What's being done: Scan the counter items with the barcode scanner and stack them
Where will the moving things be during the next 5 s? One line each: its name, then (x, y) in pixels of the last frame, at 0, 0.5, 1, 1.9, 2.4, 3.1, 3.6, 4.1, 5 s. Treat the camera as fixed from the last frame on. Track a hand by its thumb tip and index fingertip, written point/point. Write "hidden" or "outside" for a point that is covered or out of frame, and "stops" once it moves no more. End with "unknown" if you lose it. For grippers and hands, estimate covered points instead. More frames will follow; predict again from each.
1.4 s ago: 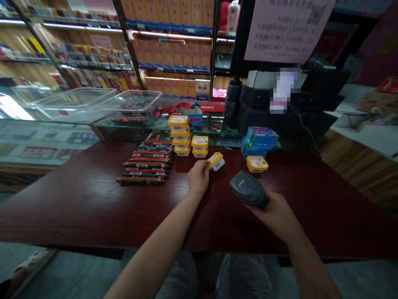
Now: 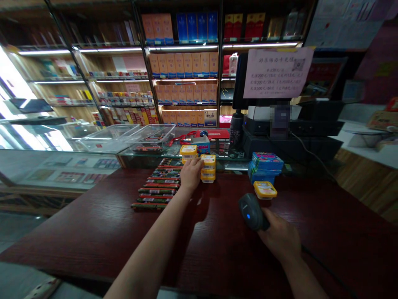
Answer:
dark gray barcode scanner: (253, 213) (275, 204) (303, 218) (260, 221) (255, 209) (253, 217) (253, 217) (254, 218) (271, 205)
small yellow-lidded tub: (265, 190) (265, 190) (267, 187) (226, 189) (225, 190) (209, 152) stops
left hand: (201, 166)/(205, 162) (238, 191)/(243, 185) (259, 194)/(261, 192) (220, 194)/(220, 192) (218, 196)/(220, 193) (201, 158)/(205, 155) (201, 157)/(206, 155) (210, 192)/(214, 182) (233, 189)/(236, 178)
right hand: (261, 222)/(259, 213) (280, 218)/(283, 215) (308, 231)/(310, 228) (257, 235)/(256, 222) (263, 224)/(263, 215) (262, 224)/(258, 216) (263, 226)/(258, 217) (263, 226)/(259, 218) (276, 219)/(277, 217)

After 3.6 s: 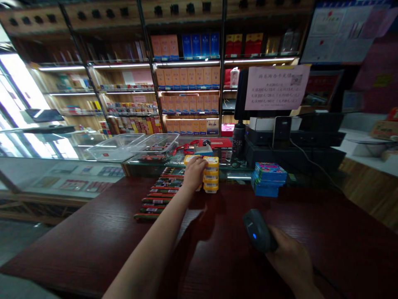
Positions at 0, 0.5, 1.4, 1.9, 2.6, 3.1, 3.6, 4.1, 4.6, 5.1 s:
dark gray barcode scanner: (259, 231) (260, 231) (277, 218) (294, 223) (295, 224) (275, 230) (276, 231) (274, 219) (277, 225) (277, 224)
flat blue candy box: (271, 169) (271, 169) (271, 169) (275, 165) (247, 185) (227, 194) (226, 194) (219, 192) (204, 203) (202, 197)
left hand: (206, 167)/(210, 165) (215, 203)/(219, 192) (238, 200)/(240, 188) (270, 178)/(273, 166) (240, 186)/(239, 187) (234, 204)/(228, 197) (234, 204)/(227, 197) (211, 199)/(214, 193) (205, 214)/(205, 204) (211, 208)/(211, 198)
right hand: (270, 240)/(264, 231) (270, 241)/(265, 231) (283, 234)/(285, 231) (302, 237)/(301, 233) (303, 240)/(300, 232) (276, 243)/(273, 232) (272, 242)/(270, 234) (280, 231)/(281, 224) (284, 237)/(284, 228) (284, 236)/(284, 229)

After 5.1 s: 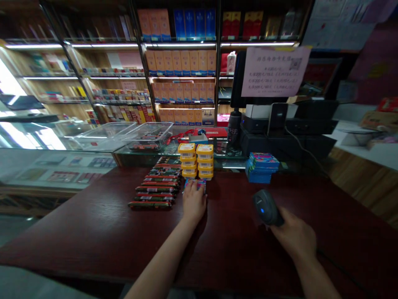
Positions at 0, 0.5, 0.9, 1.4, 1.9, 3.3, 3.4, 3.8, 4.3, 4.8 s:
dark gray barcode scanner: (267, 208) (268, 205) (268, 205) (269, 205) (273, 213) (270, 212) (269, 212) (270, 215) (269, 214) (271, 209)
flat blue candy box: (264, 159) (265, 156) (266, 159) (225, 179) (222, 182) (196, 185) (196, 185) (198, 187) (198, 187) (194, 185)
left hand: (204, 196)/(205, 186) (258, 167)/(265, 159) (262, 162)/(262, 164) (230, 185)/(224, 181) (230, 191)/(223, 184) (196, 193)/(199, 194) (196, 193)/(198, 194) (203, 196)/(198, 192) (206, 196)/(196, 189) (234, 185)/(235, 181)
right hand: (273, 218)/(274, 212) (276, 217)/(276, 214) (277, 218)/(276, 213) (276, 216)/(275, 214) (269, 224)/(265, 216) (273, 222)/(275, 213) (273, 222)/(276, 214) (273, 221)/(276, 213) (272, 221)/(276, 213) (280, 220)/(279, 216)

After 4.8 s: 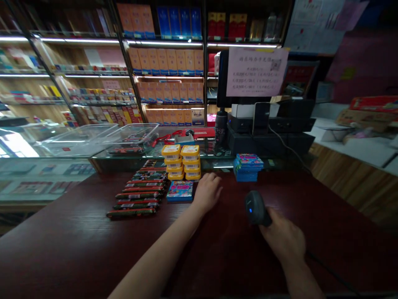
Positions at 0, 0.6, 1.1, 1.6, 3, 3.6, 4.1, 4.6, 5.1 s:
flat blue candy box: (249, 159) (257, 158) (236, 158) (210, 184) (185, 190) (184, 190) (178, 188) stops
flat blue candy box: hidden hidden (249, 163) (249, 163) (249, 163) (249, 163) (249, 163) (250, 161) (229, 167)
left hand: (221, 187)/(222, 183) (256, 164)/(258, 162) (236, 164)/(236, 165) (217, 193)/(209, 188) (184, 198)/(186, 194) (180, 197)/(182, 191) (211, 197)/(216, 195) (252, 168)/(255, 165) (228, 170)/(226, 170)
right hand: (265, 219)/(265, 215) (266, 219)/(264, 214) (266, 217)/(264, 215) (257, 224)/(255, 213) (264, 220)/(266, 210) (263, 220)/(264, 214) (263, 220)/(260, 215) (265, 218)/(263, 214) (266, 216)/(264, 212)

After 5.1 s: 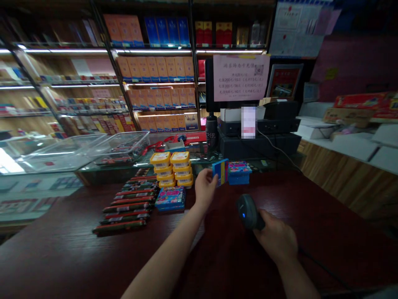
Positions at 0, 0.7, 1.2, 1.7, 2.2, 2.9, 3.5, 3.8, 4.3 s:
flat blue candy box: (220, 173) (203, 190) (198, 182) (173, 197) (173, 196) (170, 195) stops
flat blue candy box: (240, 167) (240, 167) (240, 167) (240, 167) (240, 167) (240, 167) (225, 171) (205, 188) (202, 190)
left hand: (219, 176)/(217, 176) (208, 199)/(202, 193) (193, 190)/(189, 189) (174, 207)/(177, 203) (170, 205)/(173, 201) (233, 182)/(240, 174) (225, 176)/(225, 176) (211, 197)/(205, 193) (208, 198)/(202, 193)
right hand: (258, 221)/(256, 216) (243, 231)/(244, 228) (252, 222)/(252, 213) (252, 225)/(254, 217) (253, 226)/(255, 218) (257, 225)/(255, 220) (257, 224)/(255, 220) (255, 225)/(252, 216) (244, 233)/(242, 223)

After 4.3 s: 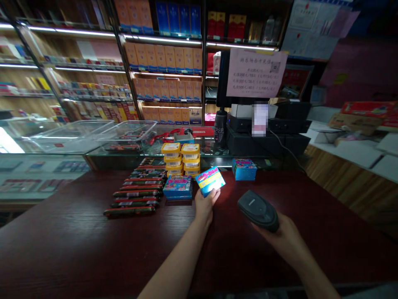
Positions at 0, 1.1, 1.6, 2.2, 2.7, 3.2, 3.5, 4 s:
dark gray barcode scanner: (259, 211) (255, 208) (258, 209) (258, 206) (259, 206) (256, 205) (258, 209) (260, 202)
flat blue candy box: (210, 181) (182, 183) (180, 182) stops
flat blue candy box: (245, 164) (245, 164) (245, 164) (245, 164) (243, 165) (214, 180) (207, 180) (210, 178)
left hand: (217, 189)/(210, 185) (182, 192)/(185, 187) (185, 193)/(186, 186) (235, 181)/(242, 174) (240, 173)/(240, 174) (219, 188)/(212, 185) (215, 188)/(208, 185) (215, 188)/(208, 183)
right hand: (255, 222)/(251, 214) (259, 216)/(260, 209) (261, 216)/(263, 210) (265, 214)/(264, 212) (265, 214)/(264, 211) (260, 216)/(259, 208) (254, 220)/(253, 218) (260, 215)/(263, 208)

